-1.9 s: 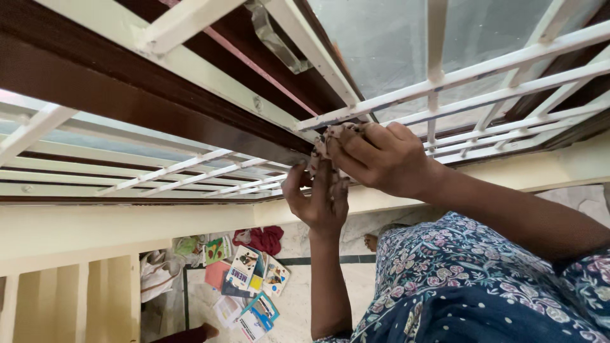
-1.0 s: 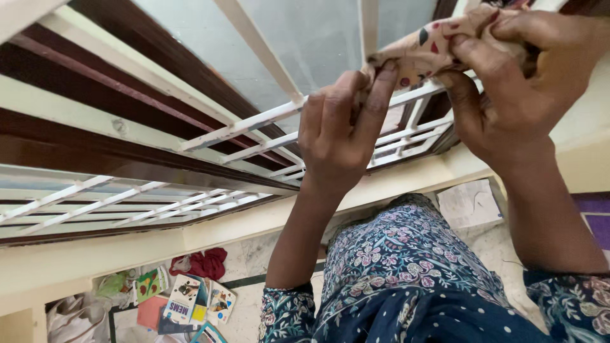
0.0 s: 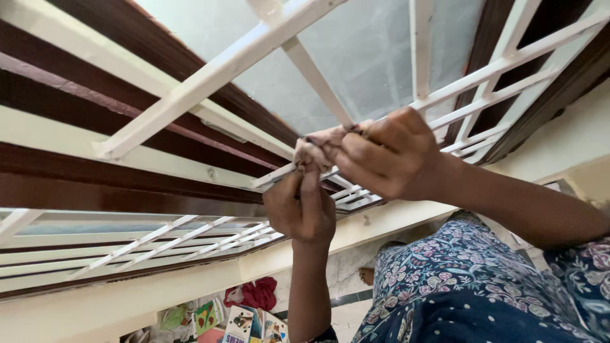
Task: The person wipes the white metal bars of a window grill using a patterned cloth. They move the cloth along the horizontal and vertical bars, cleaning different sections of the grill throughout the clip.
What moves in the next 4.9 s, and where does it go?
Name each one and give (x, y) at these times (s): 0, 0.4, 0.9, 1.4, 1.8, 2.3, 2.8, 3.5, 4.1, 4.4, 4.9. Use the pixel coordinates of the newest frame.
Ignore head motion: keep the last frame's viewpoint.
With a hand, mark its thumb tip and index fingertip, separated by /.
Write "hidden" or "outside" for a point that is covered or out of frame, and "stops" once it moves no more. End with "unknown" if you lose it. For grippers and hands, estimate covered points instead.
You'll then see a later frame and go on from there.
pink patterned cloth: (324, 145) (454, 79) (463, 77) (271, 180) (166, 207) (185, 212) (330, 177) (250, 208) (252, 229) (276, 224) (344, 194)
left hand: (308, 169)/(310, 162) (439, 113)/(430, 110) (423, 101)/(421, 96) (253, 199)/(243, 195) (160, 225)/(154, 217) (191, 229)/(183, 217) (311, 196)/(313, 187) (237, 222)/(237, 215) (246, 250)/(239, 237) (272, 237)/(268, 227) (335, 206)/(337, 199)
right hand: (333, 161)/(332, 149) (465, 93)/(466, 87) (485, 84)/(478, 78) (284, 181)/(287, 172) (182, 206)/(183, 203) (206, 212)/(201, 208) (362, 179)/(346, 170) (276, 209)/(259, 200) (263, 236)/(250, 229) (296, 224)/(284, 218) (372, 197)/(353, 187)

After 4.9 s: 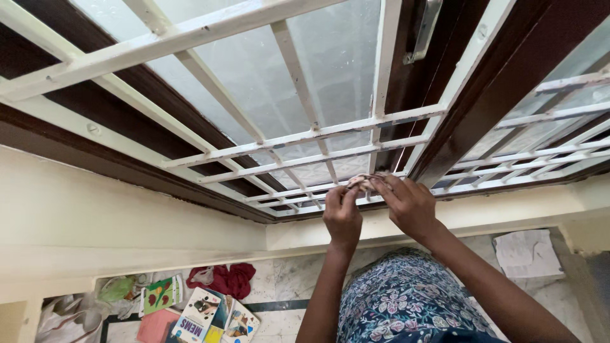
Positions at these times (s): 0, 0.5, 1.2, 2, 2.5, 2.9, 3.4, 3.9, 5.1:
pink patterned cloth: (364, 184) (357, 195) (275, 209) (367, 198) (406, 196) (425, 192) (499, 182) (479, 179) (415, 185)
left hand: (351, 195)/(355, 188) (343, 206)/(349, 193) (271, 219)/(269, 208) (355, 205)/(358, 195) (390, 210)/(395, 194) (404, 204)/(413, 188) (479, 196)/(489, 181) (451, 191)/(455, 183) (393, 196)/(401, 184)
right hand: (393, 193)/(377, 179) (379, 204)/(366, 189) (296, 209)/(294, 203) (388, 209)/(374, 194) (423, 196)/(411, 185) (448, 194)/(433, 184) (522, 188)/(510, 176) (498, 186)/(494, 171) (433, 190)/(422, 180)

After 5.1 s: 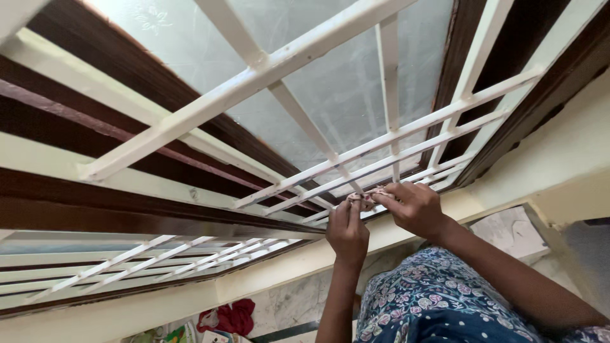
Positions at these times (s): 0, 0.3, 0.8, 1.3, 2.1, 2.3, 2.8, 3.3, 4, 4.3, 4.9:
pink patterned cloth: (369, 198) (427, 175) (433, 146) (298, 207) (385, 123) (476, 84) (438, 107) (278, 178) (521, 84) (497, 111) (315, 189)
left hand: (354, 212)/(357, 199) (412, 193)/(416, 181) (412, 175)/(417, 155) (287, 236)/(287, 216) (365, 143)/(367, 133) (450, 105)/(450, 100) (410, 135)/(409, 127) (267, 197)/(268, 186) (497, 113)/(500, 101) (476, 139)/(477, 125) (312, 207)/(308, 194)
right hand: (385, 199)/(373, 193) (452, 180)/(439, 171) (455, 146)/(460, 137) (309, 203)/(302, 200) (407, 119)/(408, 116) (493, 80)/(497, 78) (447, 116)/(452, 108) (288, 185)/(286, 172) (527, 84)/(529, 84) (504, 115)/(513, 109) (328, 193)/(323, 189)

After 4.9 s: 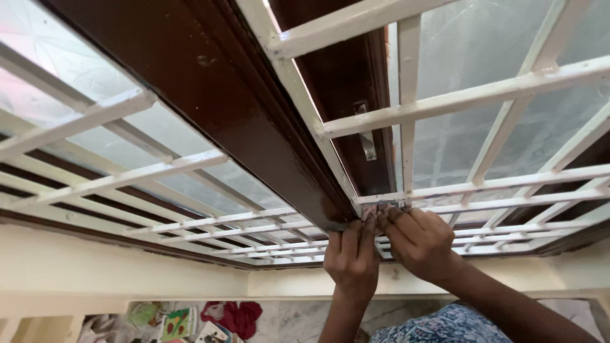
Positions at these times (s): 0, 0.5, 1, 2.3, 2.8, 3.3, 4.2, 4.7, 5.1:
pink patterned cloth: (376, 213) (419, 216) outside (461, 209) (554, 207) (432, 240) (442, 221) stops
left hand: (367, 230)/(368, 216) (406, 230)/(411, 218) outside (439, 220)/(445, 210) (522, 225)/(530, 214) (389, 256)/(395, 243) (429, 228)/(424, 216) (428, 223)/(425, 213) (425, 217)/(425, 204)
right hand: (387, 220)/(384, 215) (437, 222)/(433, 216) outside (492, 213)/(484, 207) (572, 209)/(577, 206) (483, 232)/(484, 224) (457, 220)/(447, 210) (451, 224)/(443, 219) (453, 218)/(445, 211)

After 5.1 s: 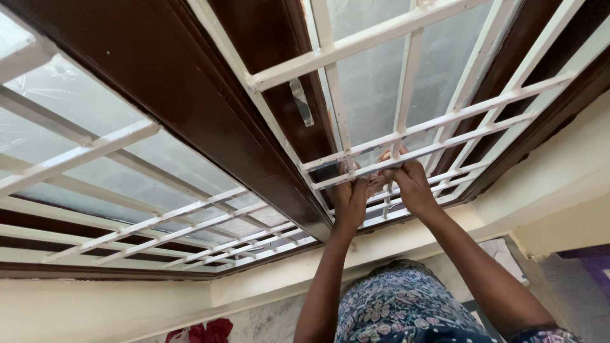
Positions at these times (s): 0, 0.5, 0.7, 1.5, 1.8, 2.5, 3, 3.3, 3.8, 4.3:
pink patterned cloth: (377, 178) (380, 192) (406, 199) (414, 178) (405, 184) (384, 239) (349, 262) (364, 251) (418, 231) (386, 227)
left hand: (364, 176)/(362, 164) (365, 197)/(358, 193) (373, 201)/(370, 200) (402, 179)/(402, 175) (395, 183)/(387, 180) (367, 249)/(371, 241) (344, 254)/(338, 244) (364, 246)/(361, 239) (405, 234)/(403, 227) (369, 247)/(362, 237)
right hand: (390, 173)/(382, 167) (398, 189)/(403, 178) (428, 195)/(435, 181) (423, 171)/(413, 166) (417, 181)/(412, 175) (381, 216)/(383, 207) (339, 245)/(327, 237) (354, 238)/(341, 226) (432, 212)/(433, 206) (414, 222)/(419, 208)

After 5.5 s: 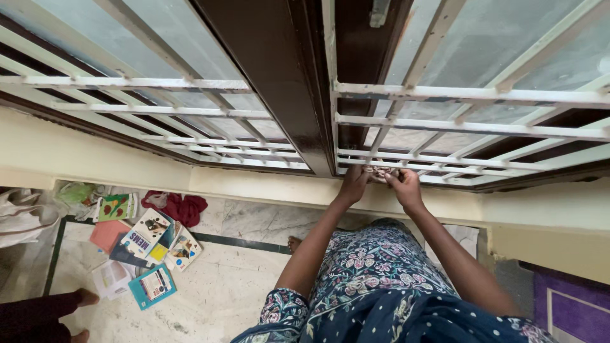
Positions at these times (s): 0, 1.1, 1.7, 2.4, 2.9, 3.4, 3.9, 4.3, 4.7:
pink patterned cloth: (379, 174) (419, 168) (411, 173) (443, 178) (437, 179) (422, 199) (377, 191) (307, 181) (283, 178)
left hand: (368, 171)/(371, 168) (403, 174)/(402, 161) (399, 172)/(407, 165) (433, 190)/(428, 174) (424, 182)/(425, 169) (411, 193)/(407, 193) (359, 185)/(364, 184) (287, 178)/(286, 174) (258, 167)/(266, 164)
right hand: (386, 174)/(387, 175) (429, 173)/(433, 166) (420, 171)/(420, 171) (460, 178)/(471, 169) (451, 179)/(453, 173) (444, 199)/(451, 196) (401, 190)/(402, 184) (327, 182)/(324, 181) (297, 174)/(309, 171)

